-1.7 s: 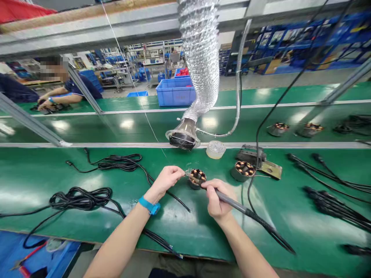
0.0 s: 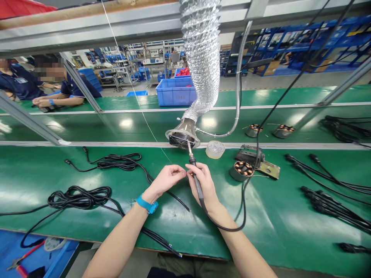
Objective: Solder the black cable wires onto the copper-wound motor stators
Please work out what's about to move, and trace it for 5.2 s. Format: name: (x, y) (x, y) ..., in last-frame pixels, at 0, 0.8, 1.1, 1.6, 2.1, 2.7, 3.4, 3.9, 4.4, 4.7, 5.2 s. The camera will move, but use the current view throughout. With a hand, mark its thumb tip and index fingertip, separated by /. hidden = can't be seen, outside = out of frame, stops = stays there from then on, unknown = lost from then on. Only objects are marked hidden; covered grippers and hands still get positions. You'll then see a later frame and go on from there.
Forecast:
gray soldering iron: (196, 178) (199, 180) (202, 180) (203, 185) (222, 211) (221, 211) (225, 210) (223, 213) (223, 212) (223, 211) (220, 213)
right hand: (191, 175)/(186, 165) (192, 179)/(190, 170) (193, 176)/(194, 168) (196, 179)/(195, 169) (212, 200)/(206, 200) (211, 199)/(204, 199) (215, 199)/(208, 196) (212, 201)/(205, 200) (214, 201)/(208, 199) (214, 200)/(208, 198) (209, 202)/(203, 200)

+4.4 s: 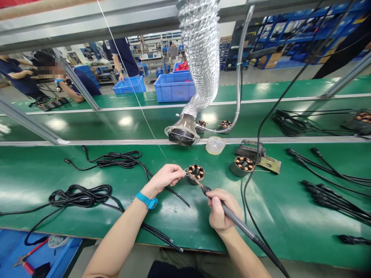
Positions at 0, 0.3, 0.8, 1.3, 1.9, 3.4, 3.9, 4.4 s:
coiled black cable: (118, 159) (119, 159) (118, 159) (119, 159) (119, 160) (119, 160) (128, 166) (128, 166)
left hand: (186, 173)/(181, 178) (187, 173)/(182, 178) (187, 173)/(182, 178) (187, 173)/(182, 178) (187, 173)/(182, 178) (186, 172)/(184, 177) (188, 171)/(187, 173) (185, 165)/(183, 171)

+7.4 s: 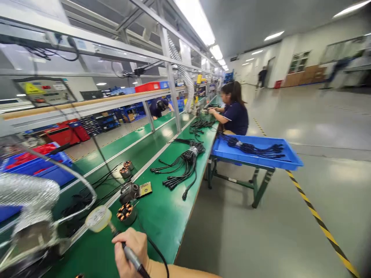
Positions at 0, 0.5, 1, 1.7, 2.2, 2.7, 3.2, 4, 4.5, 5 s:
gray soldering iron: (129, 253) (135, 235) (131, 239) (109, 254) (113, 254) outside outside outside stops
copper-wound motor stator: hidden (85, 273) (95, 243) stops
copper-wound motor stator: hidden (100, 273) (105, 245) (93, 252) (100, 249) (100, 277) outside outside outside outside
right hand: (117, 249)/(113, 244) (130, 231)/(127, 224) (125, 234)/(122, 227) (103, 254)/(95, 247) (105, 253)/(101, 242) outside/(99, 273) outside outside stops

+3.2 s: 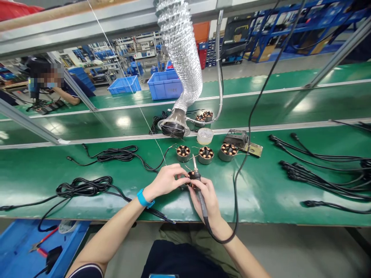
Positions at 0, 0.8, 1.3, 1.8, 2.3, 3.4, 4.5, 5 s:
gray soldering iron: (201, 195) (203, 182) (202, 182) (202, 181) (201, 181) (195, 175) (184, 167) (187, 164)
thin solder wire: (144, 116) (143, 112) (137, 115) (137, 116) (142, 119) (153, 104) (138, 106) (144, 106)
copper-wound motor stator: (194, 178) (190, 178) (190, 178) (190, 178) (191, 177) (185, 171) (178, 169) (178, 172)
left hand: (190, 180)/(189, 177) (183, 169)/(183, 174) (181, 169)/(181, 175) (179, 169)/(180, 174) (184, 174)/(188, 184) (174, 166)/(175, 170) (172, 166)/(169, 168) (174, 168)/(171, 170)
right hand: (194, 189)/(192, 181) (191, 183)/(193, 170) (191, 183)/(193, 170) (191, 184)/(193, 170) (191, 183)/(193, 171) (185, 176)/(187, 163) (173, 165)/(175, 156) (175, 162)/(178, 154)

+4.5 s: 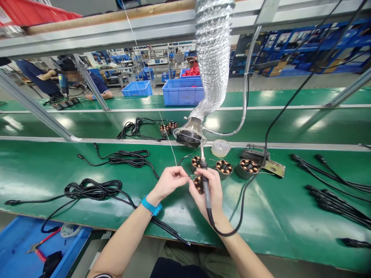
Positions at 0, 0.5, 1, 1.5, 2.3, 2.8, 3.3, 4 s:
gray soldering iron: (206, 184) (209, 181) (208, 185) (230, 201) (231, 202) (232, 203) (220, 196) (204, 186)
thin solder wire: (160, 113) (166, 113) (160, 118) (158, 120) (158, 121) stops
right hand: (193, 179)/(197, 171) (195, 176)/(198, 168) (199, 179)/(200, 172) (220, 192)/(211, 192) (222, 195)/(213, 194) (222, 194)/(213, 194) (208, 185)/(204, 180) (197, 182)/(195, 174)

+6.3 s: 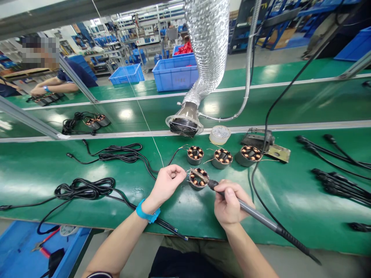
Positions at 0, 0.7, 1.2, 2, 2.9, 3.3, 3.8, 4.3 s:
gray soldering iron: (238, 202) (200, 182) (201, 187) (226, 210) (227, 223) (230, 223) (232, 222) (234, 221)
left hand: (187, 173)/(185, 177) (189, 177)/(188, 177) (188, 180)/(186, 180) (186, 181)/(182, 183) stops
right hand: (228, 188)/(215, 188) (193, 177)/(188, 170) (194, 180)/(190, 172) (216, 198)/(213, 195) (218, 212)/(211, 212) (221, 212)/(215, 211) (224, 211)/(217, 209) (226, 210)/(219, 207)

